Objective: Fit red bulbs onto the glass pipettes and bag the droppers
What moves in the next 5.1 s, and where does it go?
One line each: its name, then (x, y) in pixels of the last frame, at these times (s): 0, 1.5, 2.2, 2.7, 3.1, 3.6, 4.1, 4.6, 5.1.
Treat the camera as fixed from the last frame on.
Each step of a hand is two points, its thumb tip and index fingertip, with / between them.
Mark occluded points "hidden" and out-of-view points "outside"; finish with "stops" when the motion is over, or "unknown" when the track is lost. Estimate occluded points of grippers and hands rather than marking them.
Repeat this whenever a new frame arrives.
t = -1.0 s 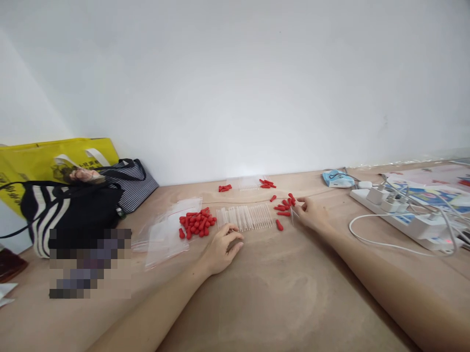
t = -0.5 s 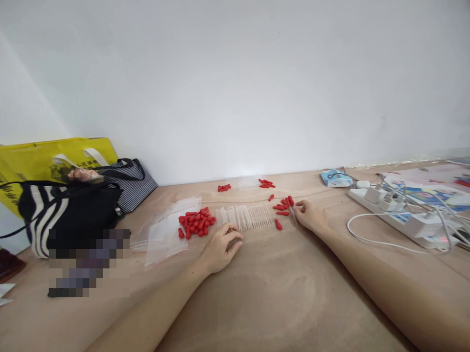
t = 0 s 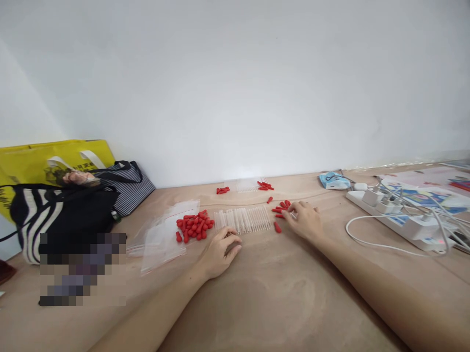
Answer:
red rubber bulb: (278, 227) (278, 227) (276, 226) (245, 251) (248, 247) (240, 241) (240, 249) (238, 241) (237, 242)
clear glass pipette: hidden hidden hidden hidden hidden (264, 214) (260, 229) (255, 240) (252, 243)
left hand: (238, 246)/(242, 245) (238, 247)/(242, 246) (237, 247)/(233, 251) (245, 249)/(249, 251) (247, 253)/(257, 244) (243, 245)/(244, 244) (244, 254)/(247, 245) (241, 242)/(242, 243) (243, 241)/(245, 245)
right hand: (286, 211)/(290, 213) (291, 207)/(292, 204) (274, 227)/(282, 230) (249, 247)/(253, 249) (267, 210)/(271, 215) (266, 210)/(270, 213) (267, 235)/(258, 233) (261, 243)/(252, 241) (259, 247)/(250, 245)

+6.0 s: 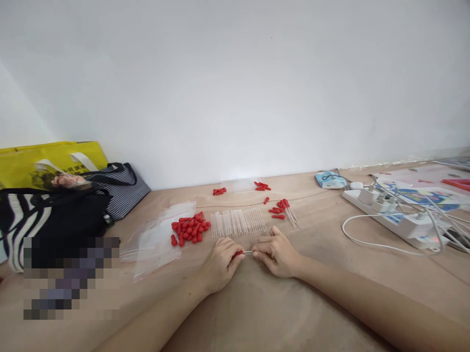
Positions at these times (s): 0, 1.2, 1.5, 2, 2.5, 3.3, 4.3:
red rubber bulb: (239, 252) (239, 254) (239, 249) (292, 203) (291, 204) hidden (293, 205)
clear glass pipette: (251, 252) (250, 254) (253, 250) (299, 211) (297, 213) hidden (298, 218)
red rubber bulb: (267, 200) (267, 200) (267, 200) (267, 200) (267, 200) (264, 200) (240, 251)
left hand: (244, 254)/(243, 260) (246, 255)/(245, 261) (241, 251)/(242, 239) (236, 251)/(240, 239) (236, 252)/(239, 245) (235, 253)/(239, 249) (240, 253)/(242, 250)
right hand: (255, 252)/(258, 261) (250, 253)/(253, 262) (256, 250)/(253, 254) (295, 210)/(294, 211) (296, 210)/(293, 215) (268, 200)/(265, 203) (263, 213)/(267, 219)

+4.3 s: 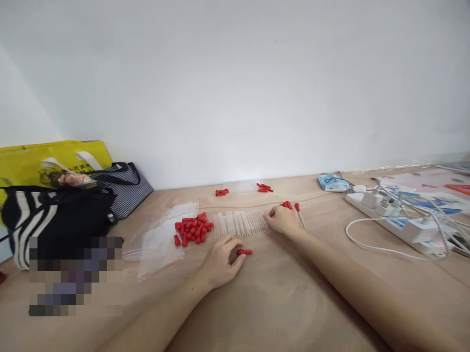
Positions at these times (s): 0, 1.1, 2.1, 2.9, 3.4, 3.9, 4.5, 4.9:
red rubber bulb: (245, 252) (239, 242) (239, 250) (243, 255) (255, 222) (294, 204) stops
clear glass pipette: (267, 221) (252, 241) (253, 249) (253, 254) (267, 226) (300, 212) (300, 216) (300, 218)
red rubber bulb: (281, 219) (281, 219) (281, 219) (281, 219) (281, 219) (281, 219) (280, 218) (240, 236)
left hand: (243, 254)/(245, 251) (240, 245)/(245, 245) (243, 250)/(244, 255) (247, 256)/(248, 262) (240, 248)/(242, 230) (241, 253)/(246, 246) (242, 253)/(246, 249) (241, 242)/(244, 241)
right hand: (266, 215)/(270, 220) (264, 244)/(263, 246) (262, 250)/(256, 254) (258, 253)/(254, 257) (271, 228)/(268, 230) (298, 213)/(298, 215) (283, 217)/(284, 218) (244, 241)/(240, 243)

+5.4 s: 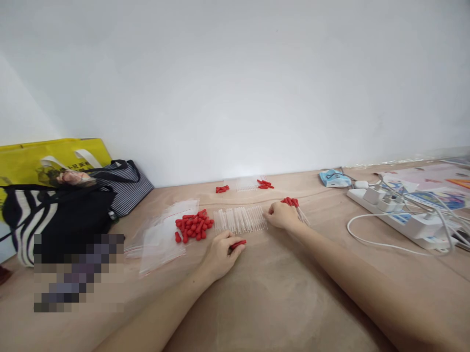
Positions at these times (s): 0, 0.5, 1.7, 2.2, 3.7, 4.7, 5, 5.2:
red rubber bulb: (239, 243) (237, 240) (236, 240) (241, 246) (294, 197) (298, 202) stops
clear glass pipette: (265, 217) hidden (250, 239) (254, 245) (300, 204) (303, 213) stops
red rubber bulb: (283, 208) (283, 208) (283, 208) (283, 208) (283, 208) (282, 205) (256, 229) (245, 246)
left hand: (243, 245)/(246, 243) (240, 241)/(243, 243) (240, 239)/(243, 244) (245, 248)/(246, 255) (238, 244)/(241, 236) (238, 246)/(242, 243) (239, 244)/(242, 231) (242, 246)/(245, 242)

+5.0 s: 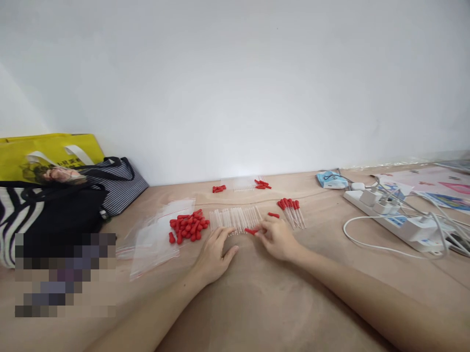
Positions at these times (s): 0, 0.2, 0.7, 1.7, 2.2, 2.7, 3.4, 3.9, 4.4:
red rubber bulb: (251, 232) (240, 248) (236, 241) (238, 246) (238, 252) (238, 247) (234, 245) (234, 249) (234, 259)
clear glass pipette: hidden hidden (260, 217) (260, 213) (258, 235) (256, 238) (251, 242) (249, 248) (250, 253)
left hand: (234, 246)/(238, 233) (237, 248)/(240, 244) (230, 243)/(238, 240) (236, 248)/(247, 241) (235, 255)/(239, 251) (241, 248)/(244, 249) (240, 245)/(244, 244) (240, 250)/(243, 250) (244, 256)/(245, 258)
right hand: (259, 232)/(255, 232) (248, 245)/(244, 246) (264, 216)/(265, 214) (267, 212)/(268, 212) (268, 239)/(256, 237) (263, 241)/(257, 242) (258, 247)/(251, 246) (259, 249)/(248, 249) (253, 252)/(251, 256)

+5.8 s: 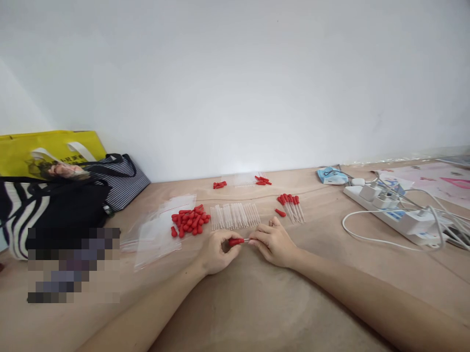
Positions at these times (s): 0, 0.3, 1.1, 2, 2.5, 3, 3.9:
red rubber bulb: (236, 242) (235, 243) (266, 199) (272, 201) stops
clear glass pipette: (250, 241) (249, 243) (277, 208) (279, 211) (280, 212) hidden hidden
red rubber bulb: (280, 212) (280, 212) hidden (282, 211) (260, 221) (239, 243) (235, 239)
left hand: (237, 246)/(243, 246) (236, 246)/(242, 247) (226, 242)/(239, 233) (236, 243)/(243, 245) (237, 241)/(243, 232) (238, 244)/(243, 245) (236, 241)/(239, 242)
right hand: (252, 241)/(249, 243) (251, 242)/(247, 244) (278, 211)/(274, 209) (282, 211)/(283, 211) (264, 220)/(266, 225) (269, 218)/(268, 220) (261, 210)/(264, 214)

